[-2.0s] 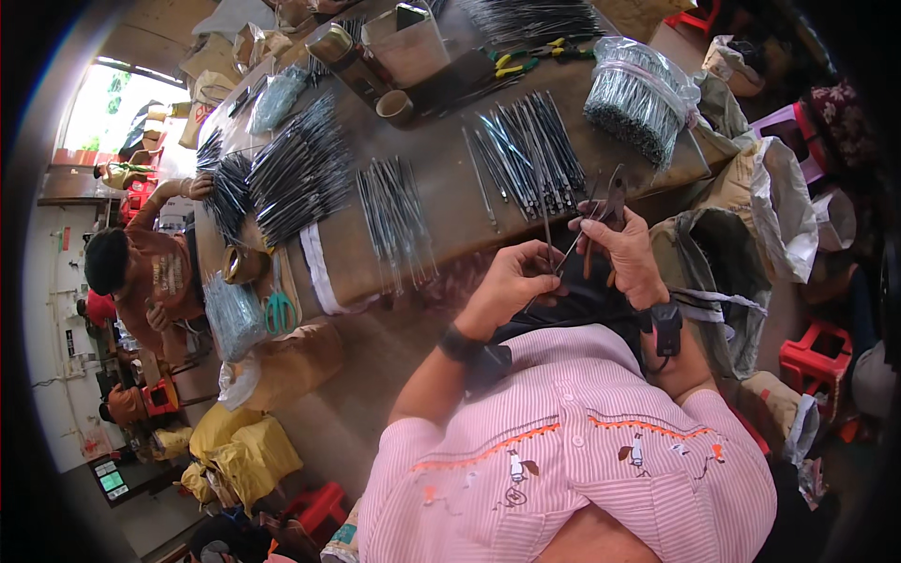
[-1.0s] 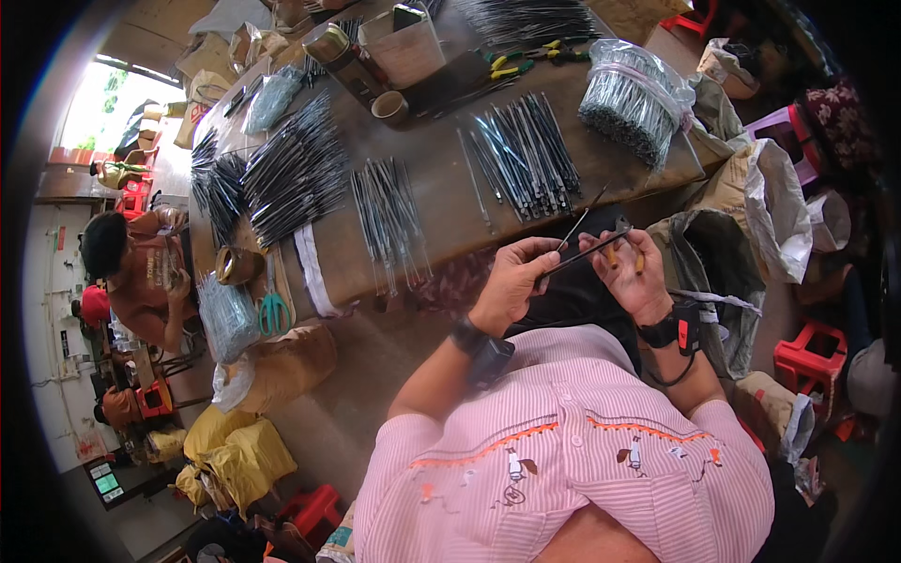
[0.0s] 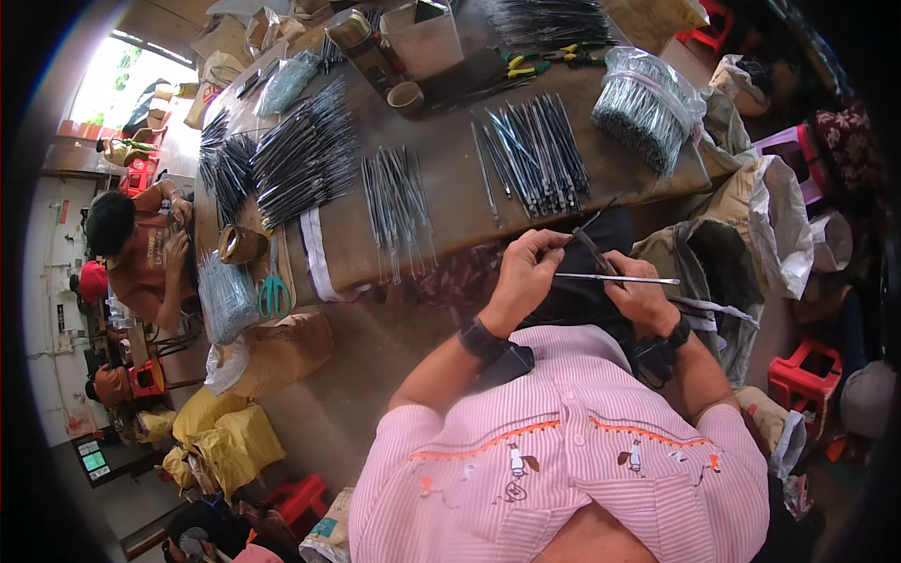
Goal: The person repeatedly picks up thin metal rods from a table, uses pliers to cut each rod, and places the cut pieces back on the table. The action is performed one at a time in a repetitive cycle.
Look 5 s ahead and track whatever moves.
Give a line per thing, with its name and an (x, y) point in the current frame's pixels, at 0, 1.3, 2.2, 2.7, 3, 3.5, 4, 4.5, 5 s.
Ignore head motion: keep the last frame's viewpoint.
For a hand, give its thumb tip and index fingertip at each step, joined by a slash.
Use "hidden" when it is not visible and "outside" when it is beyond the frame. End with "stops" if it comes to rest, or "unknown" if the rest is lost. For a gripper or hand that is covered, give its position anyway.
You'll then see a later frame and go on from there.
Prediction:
brown-handled pliers: (594, 252) (595, 233) (688, 171) (701, 184) (674, 207) (639, 200) (604, 222) (614, 207) (607, 206)
hinged metal rod: (484, 173) (484, 173) (491, 176) (469, 170) (494, 185) (541, 215) (558, 227) (550, 228) (541, 244)
thin metal wire: hidden hidden hidden (691, 172) (669, 180) (605, 212) (598, 216) (577, 232) (576, 229)
left hand: (560, 251)/(567, 237) (494, 210)/(473, 196) (486, 211)/(486, 209) (475, 230)/(469, 218) (497, 239)/(495, 229) (550, 251)/(548, 239) (552, 252)/(551, 242) (560, 275)/(563, 258) (550, 238)/(551, 239)
right hand: (608, 281)/(603, 264) (596, 269)/(583, 257) (666, 171)/(666, 179) (695, 167)/(689, 167) (675, 176)/(669, 177) (614, 205)/(616, 197) (571, 236)/(574, 227) (588, 217)/(584, 207) (578, 219)/(577, 211)

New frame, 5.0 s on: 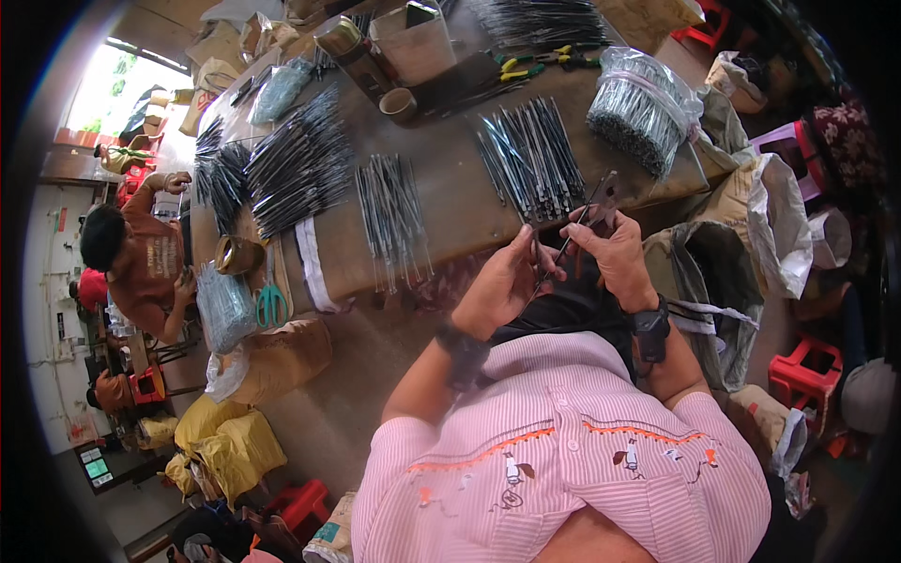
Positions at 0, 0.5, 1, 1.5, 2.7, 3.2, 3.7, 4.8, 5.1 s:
brown-handled pliers: (602, 213) (619, 230) (595, 249) (592, 249) (583, 235) (620, 239) (673, 212) stops
hinged metal rod: (535, 253) (559, 240) (609, 286) (612, 275) hidden hidden hidden hidden hidden
thin metal wire: (572, 236) (574, 214) (590, 214) (587, 214) hidden hidden hidden hidden hidden
hinged metal rod: hidden hidden hidden hidden hidden (474, 150) (475, 177) (480, 192) (486, 190)
left hand: (545, 246)/(546, 248) (553, 252)/(553, 244) (554, 252)/(561, 237) (557, 254)/(562, 240) (485, 222)/(468, 207) (479, 199)/(467, 190) (472, 222)/(471, 214) (482, 247)/(480, 235) (494, 252)/(489, 238)
right hand: (573, 226)/(573, 219) (623, 213)/(600, 220) (602, 294)/(586, 257) (607, 276)/(602, 259) (589, 268)/(577, 255) (615, 267)/(606, 259) (665, 218)/(660, 205) (673, 200)/(668, 198) (674, 193)/(668, 194)

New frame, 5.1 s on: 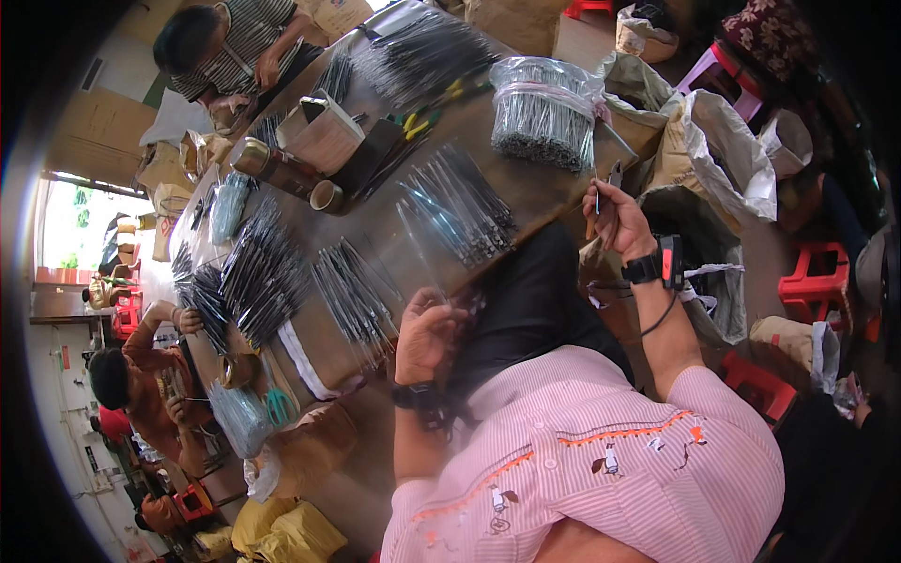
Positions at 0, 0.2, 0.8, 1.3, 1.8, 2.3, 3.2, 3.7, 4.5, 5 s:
brown-handled pliers: (610, 201) (594, 221) (543, 245) (545, 227) (535, 242) (528, 252) (537, 277) (532, 284) (527, 274) (510, 269)
hinged metal rod: (420, 253) (436, 253) (493, 252) (476, 288) (486, 280) (479, 299) (554, 316) (555, 316) (484, 274) (370, 273)
thin metal wire: (595, 190) (579, 193) (533, 239) (511, 266) (516, 271) (511, 276) (519, 244) (517, 244) (508, 228) hidden
left hand: (446, 307)/(438, 295) (458, 307)/(453, 295) (496, 298)/(488, 290) (503, 314)/(496, 295) (514, 316)/(514, 293) (510, 295)/(507, 294) (491, 289)/(489, 278) (490, 292)/(488, 282) (482, 297)/(472, 282) (378, 305)/(387, 311)
right hand: (601, 181)/(595, 184) (578, 216)/(575, 215) (514, 267)/(517, 257) (520, 244)/(517, 229) (515, 259)/(513, 252) (509, 275)/(509, 267) (558, 314)/(528, 283) (554, 301)/(527, 273) (543, 291)/(536, 278) (523, 289)/(511, 275)

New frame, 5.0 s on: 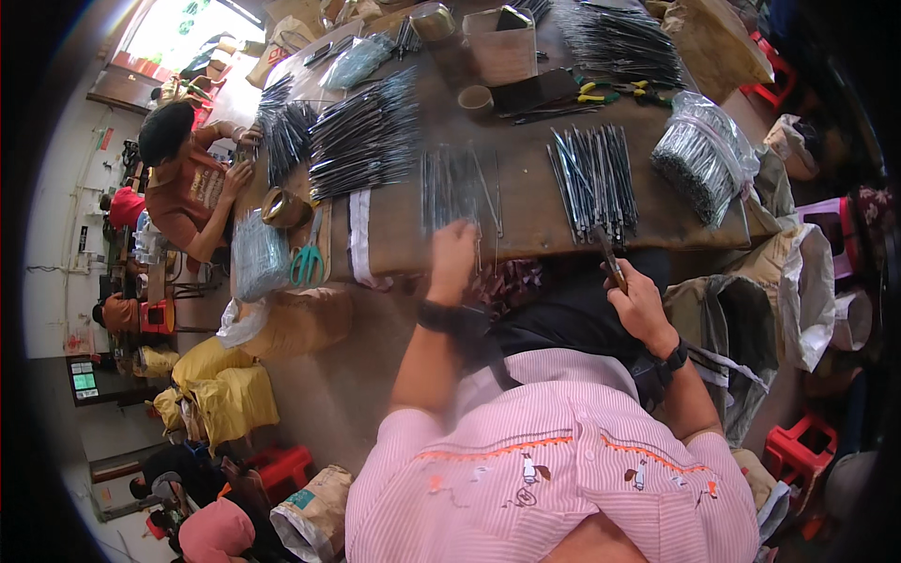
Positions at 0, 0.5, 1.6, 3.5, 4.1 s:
brown-handled pliers: (612, 265) (634, 259) (670, 277) (716, 250) (688, 258)
hinged metal rod: hidden hidden (551, 181) (559, 191) (578, 247)
thin metal wire: hidden hidden hidden (715, 231) (672, 250)
left hand: (471, 224)/(476, 234) (481, 219)/(483, 200) (558, 234)/(547, 213) (539, 267)/(549, 249) (572, 284)/(575, 274)
right hand: (615, 288)/(610, 270) (633, 291)/(624, 274) (663, 308)/(655, 292) (717, 227)/(710, 226) (665, 259)/(668, 250)

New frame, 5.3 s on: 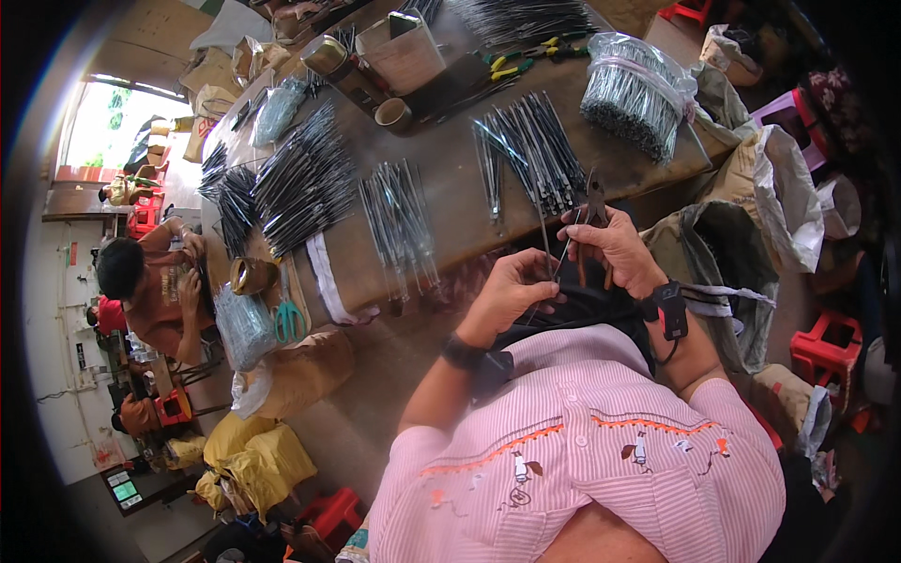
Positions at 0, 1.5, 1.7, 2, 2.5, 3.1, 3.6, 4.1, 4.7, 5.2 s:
brown-handled pliers: (594, 214) (582, 246) (584, 246) (573, 238) (593, 222) (635, 213) (694, 169) (694, 154) (690, 165) (639, 191)
hinged metal rod: (545, 239) (604, 284) (606, 277) (557, 227) (427, 208) hidden hidden hidden hidden hidden
thin metal wire: (567, 243) (570, 213) (570, 211) hidden hidden hidden hidden hidden hidden hidden
hinged metal rod: hidden hidden hidden hidden hidden (483, 184) (485, 175) (492, 184) (490, 194) (544, 210)
thin metal wire: hidden hidden hidden hidden hidden hidden hidden hidden (684, 157) (610, 207)
left hand: (557, 287)/(559, 267) (543, 251)/(547, 234) (545, 252)/(547, 236) (511, 233)/(513, 219) (442, 225)/(430, 214) (481, 203)/(481, 204) (488, 211)/(483, 206) (499, 228)/(493, 225) (507, 244)/(503, 239) (551, 253)/(550, 240)
right hand: (574, 227)/(573, 221) (603, 271)/(587, 244) (604, 266)/(593, 250) (589, 255)/(580, 232) (601, 255)/(590, 237) (632, 241)/(624, 231) (675, 172)/(674, 164) (670, 155)/(680, 152) (685, 146)/(681, 149) (616, 201)/(617, 190)

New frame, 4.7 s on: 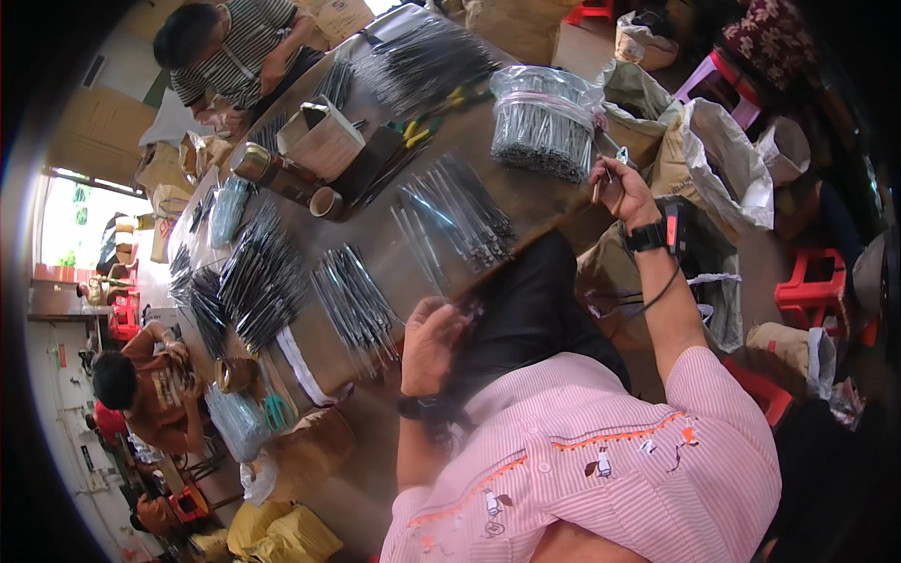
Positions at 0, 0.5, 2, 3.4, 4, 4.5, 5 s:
brown-handled pliers: (614, 175) (557, 225) (513, 254) (533, 278) (528, 260) (576, 239) (614, 188)
hinged metal rod: (422, 265) (473, 268) (494, 293) (550, 290) (378, 287) hidden hidden
thin metal wire: (605, 169) (534, 248) (502, 258) (513, 250) hidden hidden hidden
hinged metal rod: hidden hidden hidden hidden hidden (411, 237) (422, 255)
left hand: (448, 307)/(444, 303) (489, 307)/(486, 294) (482, 294)/(490, 298) (495, 289)/(494, 277) (388, 306)/(379, 292) (438, 278)/(418, 264) (428, 287)/(425, 274)
right hand: (604, 158)/(601, 162) (537, 242)/(537, 230) (496, 275)/(498, 265) (556, 298)/(550, 286) (543, 294)/(523, 278) (576, 275)/(567, 267) (594, 197)/(596, 195)

